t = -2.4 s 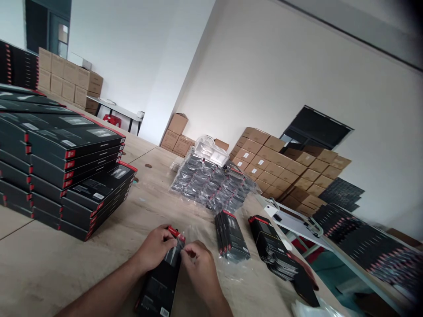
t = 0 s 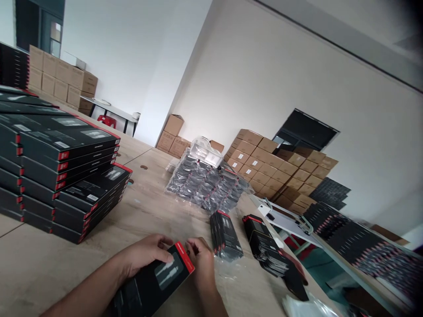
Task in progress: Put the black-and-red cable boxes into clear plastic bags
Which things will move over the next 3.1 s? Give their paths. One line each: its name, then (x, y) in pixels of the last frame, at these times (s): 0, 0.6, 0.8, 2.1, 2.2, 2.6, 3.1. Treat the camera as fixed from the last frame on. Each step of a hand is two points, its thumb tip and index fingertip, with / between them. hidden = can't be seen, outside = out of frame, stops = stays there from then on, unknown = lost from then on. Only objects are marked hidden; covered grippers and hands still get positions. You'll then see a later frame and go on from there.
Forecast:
black-and-red cable box: (155, 283) (153, 281) (155, 276) (170, 261) (180, 250) (177, 249) (178, 245)
clear plastic bag: (181, 238) (178, 238) (179, 231) (191, 217) (198, 220) (197, 224) hidden
left hand: (170, 260)/(176, 247) (168, 255)/(169, 237) (167, 251)/(173, 235) (176, 232)/(177, 224) (181, 233)/(180, 219) (159, 258)/(162, 249) (168, 263)/(174, 251)
right hand: (188, 242)/(184, 245) (186, 240)/(182, 242) (185, 242)/(179, 244) (199, 234)/(196, 244) (201, 236)/(204, 242) (181, 251)/(181, 238) (182, 248)/(181, 236)

